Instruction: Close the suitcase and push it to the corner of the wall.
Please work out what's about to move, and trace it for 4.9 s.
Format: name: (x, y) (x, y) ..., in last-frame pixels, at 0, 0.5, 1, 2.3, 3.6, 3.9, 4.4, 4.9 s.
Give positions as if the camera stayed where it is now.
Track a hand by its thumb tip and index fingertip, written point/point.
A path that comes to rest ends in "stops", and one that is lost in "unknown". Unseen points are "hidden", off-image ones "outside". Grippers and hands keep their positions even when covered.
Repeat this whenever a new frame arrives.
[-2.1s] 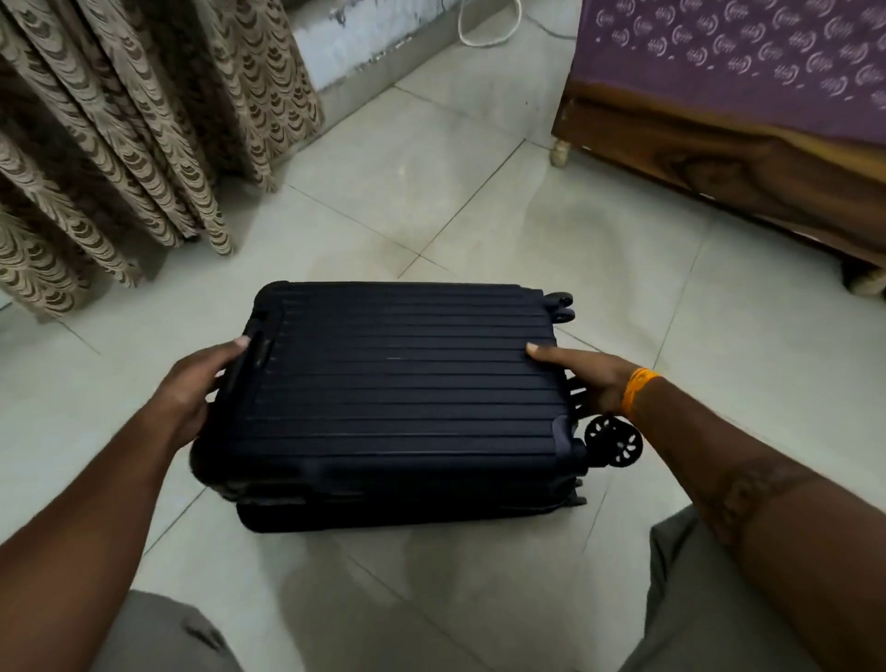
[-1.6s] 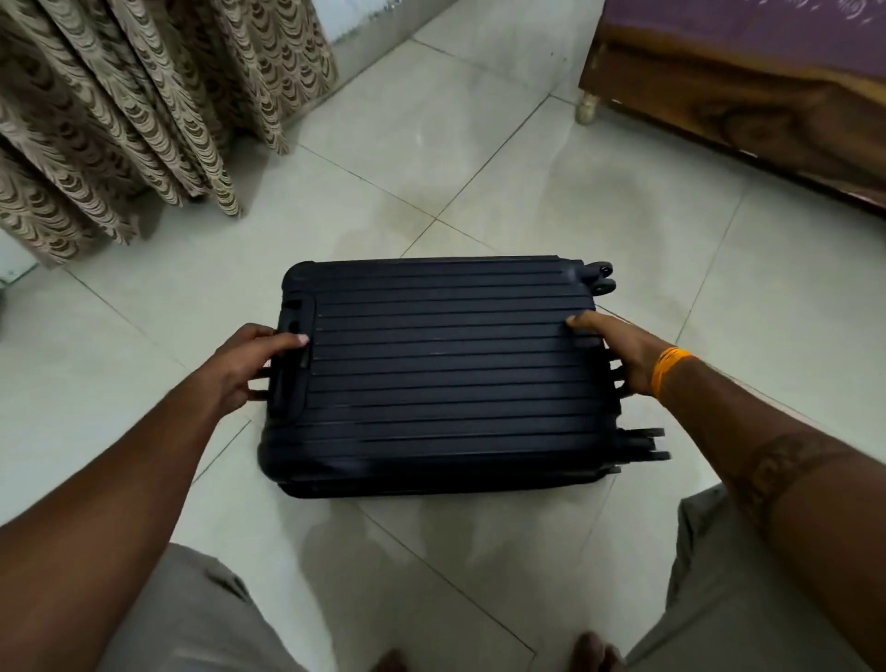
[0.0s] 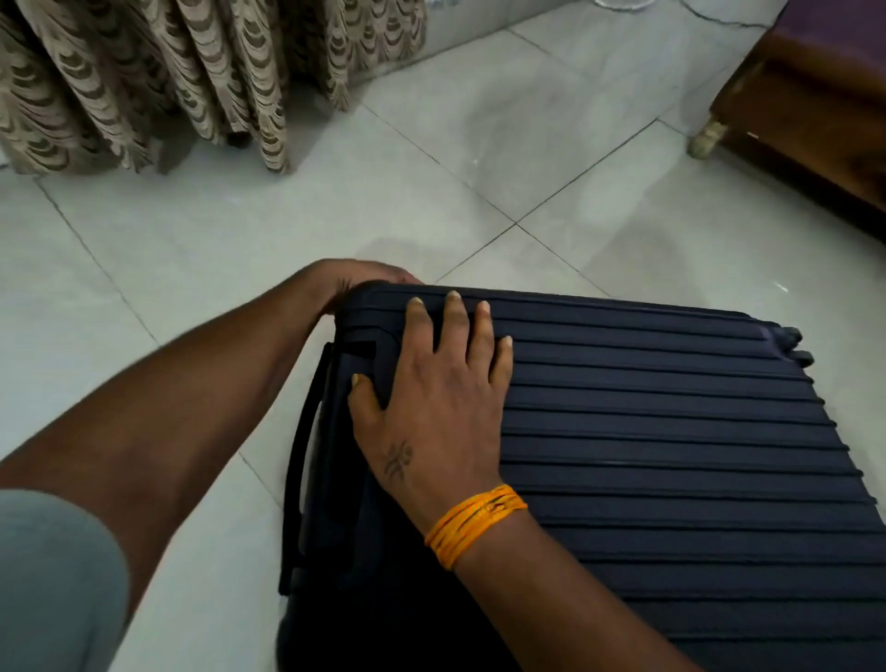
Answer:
black ribbed hard-shell suitcase: (581, 492) (571, 473) (568, 462) (606, 434) (605, 426) (596, 426) (603, 422) (566, 405)
right hand: (358, 374)/(419, 297) (367, 378)/(422, 296) (370, 388)/(422, 306) (379, 652)/(365, 478) (357, 539)/(378, 547) (402, 556)/(408, 561) (547, 560)/(548, 572) (671, 579)/(669, 589)

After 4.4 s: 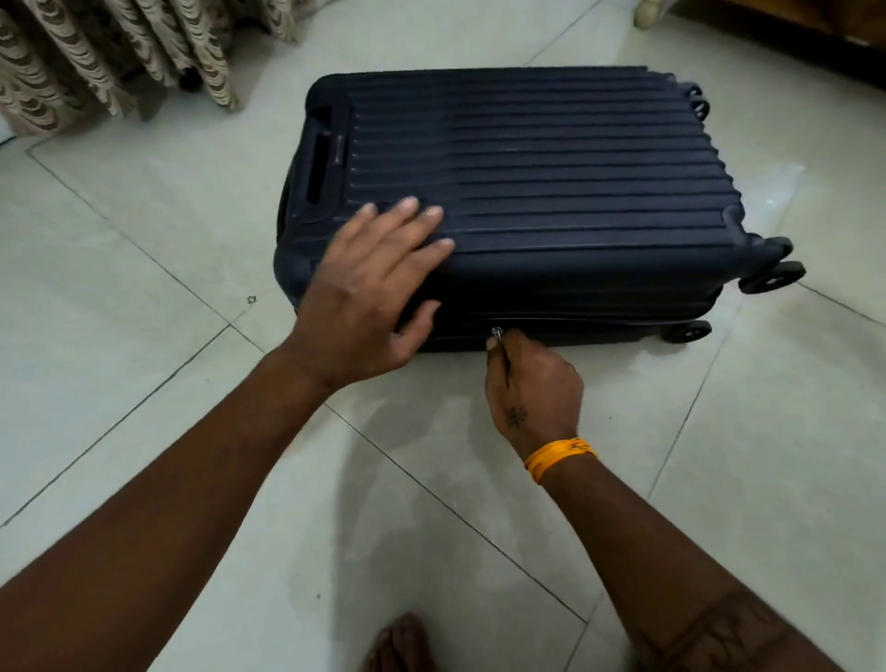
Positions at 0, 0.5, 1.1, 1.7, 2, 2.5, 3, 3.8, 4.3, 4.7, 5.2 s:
black ribbed hard-shell suitcase: (515, 201) (487, 199) (504, 205) (458, 202) (438, 223) (426, 242) (380, 286) (386, 283) (405, 271) (385, 269) (380, 230)
left hand: (429, 292)/(433, 230) (536, 290)/(566, 215) (694, 299)/(736, 234) (626, 362)/(676, 311) (685, 332)/(676, 302) (638, 237)/(646, 186) (583, 368)/(637, 332) (559, 255)/(531, 187) (421, 144)/(384, 103) (249, 180)/(220, 213) (230, 119)/(227, 151)
right hand: (498, 345)/(503, 359) (606, 342)/(609, 357) (630, 338)/(624, 342) (653, 330)/(662, 333) (627, 308)/(631, 335) (631, 302)/(638, 325) (601, 314)/(598, 327) (531, 228)/(531, 235) (512, 133)/(513, 121) (425, 111)/(457, 127) (460, 75)/(458, 81)

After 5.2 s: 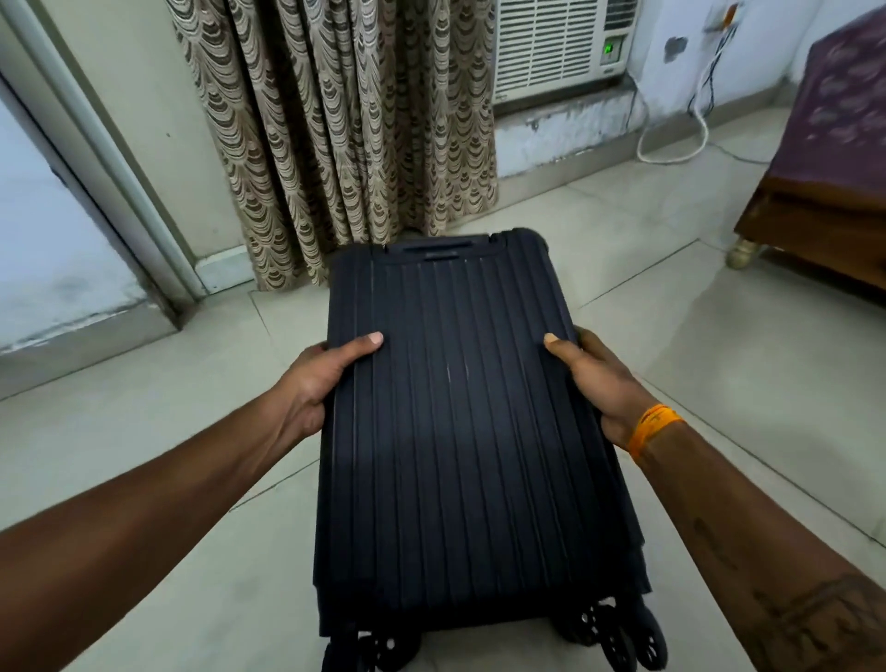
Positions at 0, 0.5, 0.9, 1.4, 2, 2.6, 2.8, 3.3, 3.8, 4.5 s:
black ribbed hard-shell suitcase: (464, 430) (537, 311) (538, 307) (550, 282) (556, 169) outside hidden hidden hidden hidden
left hand: (385, 341)/(375, 349) (351, 229)/(400, 227) (329, 208)/(392, 218) (323, 161)/(312, 146) (511, 71)/(493, 76) outside unknown
right hand: (548, 333)/(548, 329) (802, 248)/(706, 257) (843, 233)/(726, 243) (801, 178)/(850, 118) (616, 58)/(620, 47) outside unknown

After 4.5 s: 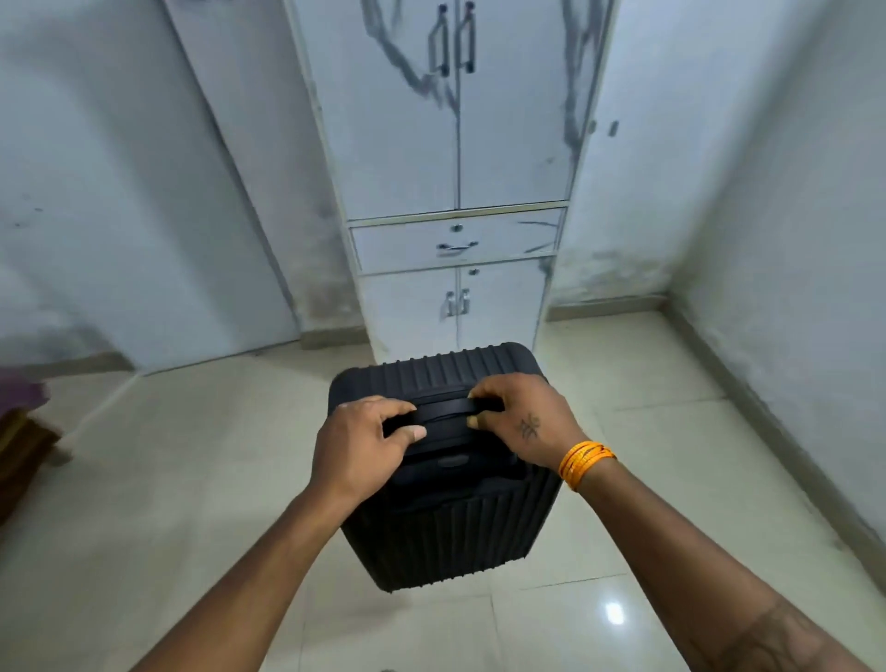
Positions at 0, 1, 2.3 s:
black ribbed hard-shell suitcase: (446, 464) (695, 267) (680, 237)
left hand: (433, 420)/(423, 400) (698, 242)/(693, 237) (676, 243)/(674, 241)
right hand: (476, 413)/(476, 394) (723, 251)/(724, 248) (695, 247)/(692, 243)

